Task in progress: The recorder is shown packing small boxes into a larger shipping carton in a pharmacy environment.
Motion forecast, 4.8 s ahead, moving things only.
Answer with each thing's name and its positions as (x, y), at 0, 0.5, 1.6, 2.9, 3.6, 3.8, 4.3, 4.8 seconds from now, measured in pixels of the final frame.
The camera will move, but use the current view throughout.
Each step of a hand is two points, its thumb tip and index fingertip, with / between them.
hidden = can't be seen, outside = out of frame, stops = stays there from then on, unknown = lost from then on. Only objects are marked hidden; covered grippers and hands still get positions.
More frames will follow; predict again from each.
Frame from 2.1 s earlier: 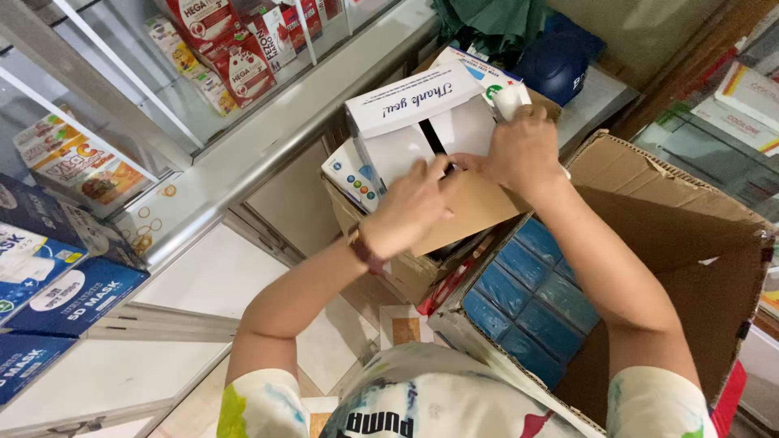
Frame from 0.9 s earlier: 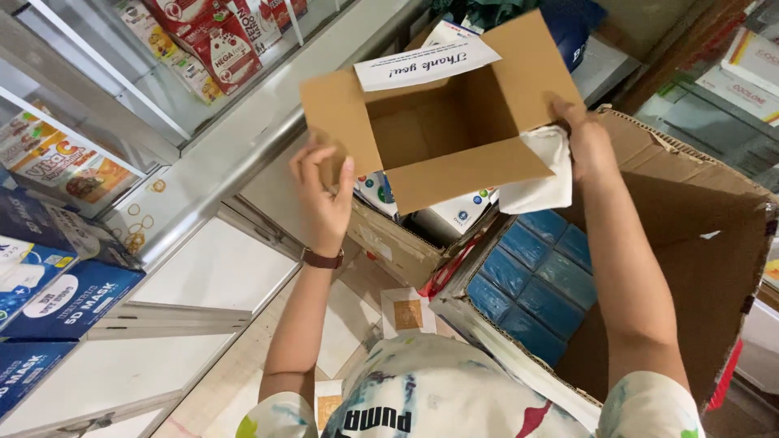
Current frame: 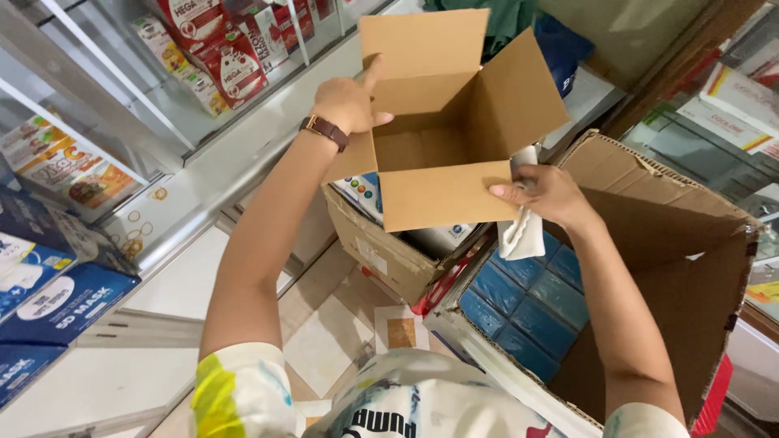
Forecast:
small cardboard box with thank-you flap: (441, 129) (444, 129) (476, 166) (466, 153) stops
white cleaning cloth: (522, 219) (514, 206) (580, 220) (670, 323) (733, 396) (749, 410) (729, 407) (685, 384)
blue face mask pack: hidden hidden hidden hidden (475, 370) (475, 370) (481, 338) (606, 276)
left hand: (388, 121)/(378, 54) (374, 114)/(376, 70) (496, 232)/(473, 221) (634, 377)/(690, 323) (533, 323)/(531, 321) (500, 332)/(497, 324) (482, 332)/(474, 331) (581, 285)/(571, 268)
right hand: (494, 194)/(510, 183) (487, 193)/(513, 183) (600, 150)/(592, 149) (674, 355)/(667, 312) (742, 413)/(744, 404) (762, 430)/(765, 423) (744, 424)/(739, 416) (712, 401)/(701, 384)

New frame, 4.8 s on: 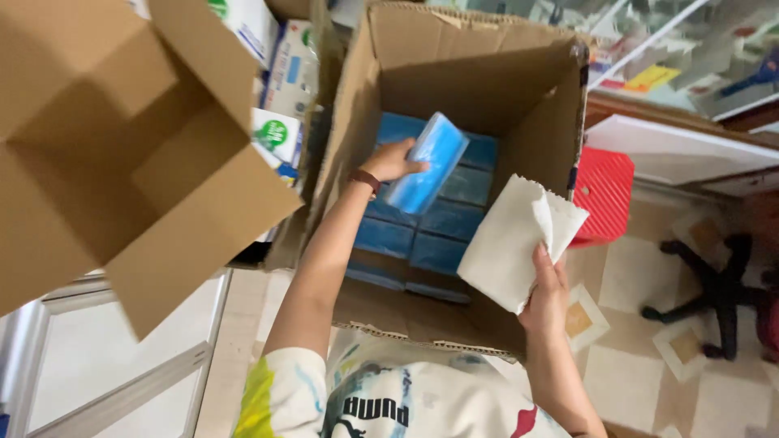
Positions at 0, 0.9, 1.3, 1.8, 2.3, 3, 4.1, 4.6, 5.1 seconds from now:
white cleaning cloth: (521, 241) (391, 230) (452, 143) (489, 188) (347, 266) (445, 191) (451, 221) stops
blue face mask pack: (428, 163) (423, 190) (412, 217) (420, 215) (376, 193) (414, 231) outside (132, 135) (192, 127)
left hand: (427, 170)/(417, 153) (370, 168)/(427, 165) (416, 209)/(437, 175) (395, 198)/(403, 133) (369, 141)/(427, 139) (421, 199)/(437, 205) outside (89, 104)/(111, 79) (157, 101)/(165, 94)
right hand: (541, 250)/(537, 230) (377, 259)/(358, 220) (441, 179)/(462, 135) (480, 196)/(477, 167) (357, 285)/(318, 273) (437, 215)/(461, 181) (444, 220)/(449, 207) (451, 225)/(459, 210) (445, 228)/(454, 211)

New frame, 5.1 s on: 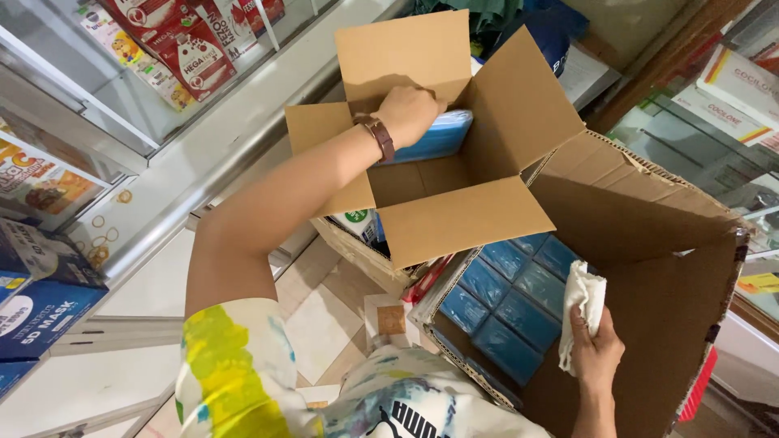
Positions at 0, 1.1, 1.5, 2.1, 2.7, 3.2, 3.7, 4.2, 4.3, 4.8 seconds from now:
white cleaning cloth: (582, 311) (580, 316) (611, 370) (626, 389) (619, 380) (650, 351) (537, 306) (592, 255) (603, 251) (597, 319)
blue face mask pack: (428, 137) (398, 126) stops
blue face mask pack: (438, 336) (438, 336) (438, 336) (438, 336) (478, 324) (606, 312) (574, 263) (535, 290) (543, 285) (596, 305)
left hand: (427, 112)/(433, 110) (516, 285)/(556, 275) (532, 302)/(539, 298) (488, 331)/(488, 314) (501, 312)/(498, 304) (584, 305)/(592, 291) (545, 223)/(602, 263) (539, 250)/(562, 257) (541, 247)/(565, 256) (582, 273)/(599, 250)
right hand: (576, 309)/(585, 300) (576, 320)/(583, 309) (605, 369)/(627, 353) (623, 393)/(635, 382) (612, 387)/(634, 370) (638, 358)/(644, 348) (505, 326)/(537, 293) (561, 285)/(592, 245) (572, 283)/(611, 252) (588, 313)/(591, 297)

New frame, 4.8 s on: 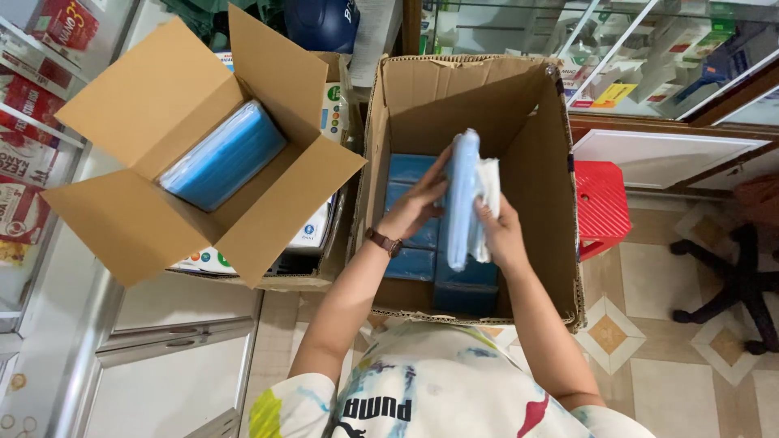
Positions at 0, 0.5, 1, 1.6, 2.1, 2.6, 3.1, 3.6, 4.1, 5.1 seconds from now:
white cleaning cloth: (487, 204) (503, 210) (516, 183) (425, 209) (456, 148) (495, 202) (497, 227) (474, 221) (474, 225) (473, 228)
blue face mask pack: (461, 200) (457, 195) (435, 188) (439, 164) (436, 186) (455, 181) (432, 198) (167, 116) (204, 130) (240, 161)
left hand: (439, 180)/(448, 149) (439, 178)/(440, 167) (419, 175)/(441, 166) (401, 160)/(438, 166) (428, 178)/(432, 146) (444, 184)/(450, 160) (403, 236)/(385, 197) (164, 129)/(127, 94) (193, 129)/(178, 107) (229, 140)/(211, 116)
right hand: (475, 205)/(473, 190) (501, 198)/(492, 177) (520, 182)/(514, 173) (424, 243)/(402, 202) (454, 178)/(458, 133) (488, 197)/(487, 184) (497, 206)/(494, 182) (476, 213)/(471, 186) (475, 217)/(472, 194) (473, 216)/(466, 196)

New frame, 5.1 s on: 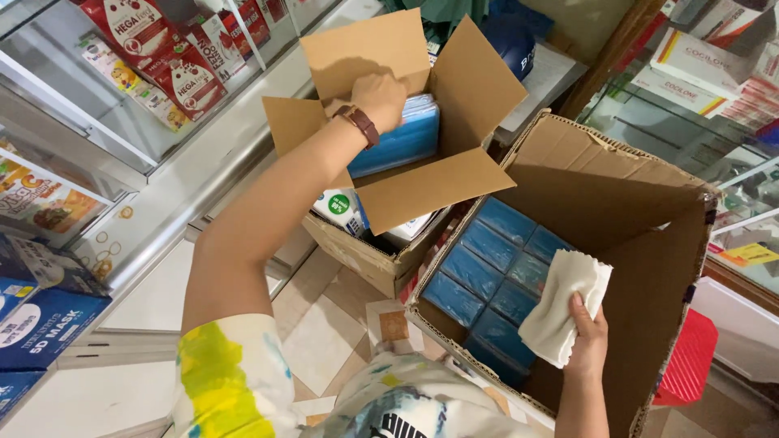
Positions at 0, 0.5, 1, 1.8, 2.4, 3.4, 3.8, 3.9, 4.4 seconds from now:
white cleaning cloth: (566, 307) (591, 325) (632, 379) (624, 373) (634, 361) (536, 268) (601, 218) (604, 236) (617, 312)
blue face mask pack: (494, 360) (494, 360) (494, 360) (488, 369) (575, 293) (582, 246) (553, 259) (562, 251) (574, 257)
left hand: (397, 119)/(397, 94) (530, 273)/(521, 265) (515, 318)/(514, 319) (484, 359)/(478, 358) (566, 297)/(570, 294) (529, 226)/(570, 244) (543, 240)/(575, 241) (549, 251)/(576, 247) (550, 244)/(564, 232)
right hand: (575, 296)/(572, 275) (606, 317)/(595, 293) (647, 376)/(636, 359) (637, 371)/(618, 356) (642, 357)/(637, 340) (513, 295)/(532, 247) (576, 250)/(611, 214) (579, 266)/(614, 233) (645, 312)/(623, 284)

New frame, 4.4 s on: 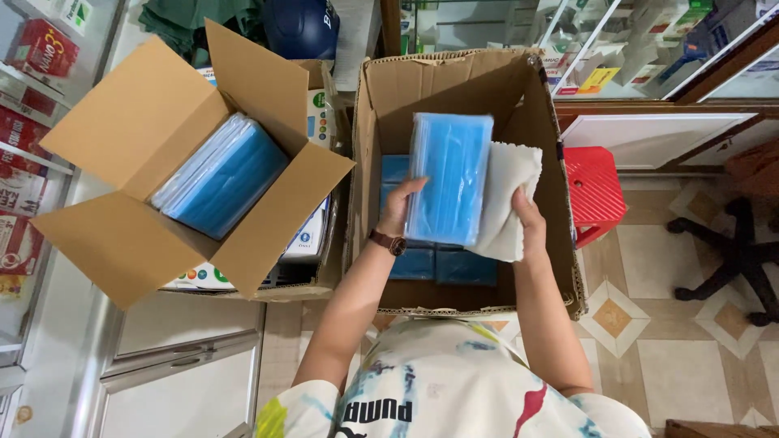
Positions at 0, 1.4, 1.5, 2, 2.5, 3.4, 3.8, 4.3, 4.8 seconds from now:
white cleaning cloth: (508, 201) (440, 134) (448, 144) (439, 224) (506, 236) (471, 237) (474, 237) (473, 238) (469, 241)
blue face mask pack: (448, 179) (421, 185) (423, 180) (416, 180) (454, 211) (200, 163) (235, 171) (237, 181) (242, 167)
left hand: (426, 179)/(435, 158) (405, 161)/(425, 146) (401, 162)/(428, 148) (403, 165)/(444, 154) (430, 197)/(419, 168) (206, 124)/(188, 99) (225, 134)/(226, 119) (237, 151)/(223, 127) (221, 149)/(220, 148)
right hand: (523, 190)/(501, 174) (439, 165)/(446, 125) (445, 170)/(454, 133) (436, 240)/(439, 206) (503, 218)/(496, 208) (475, 225)/(468, 215) (479, 225)/(472, 215) (476, 224)/(469, 220) (473, 228)/(464, 223)

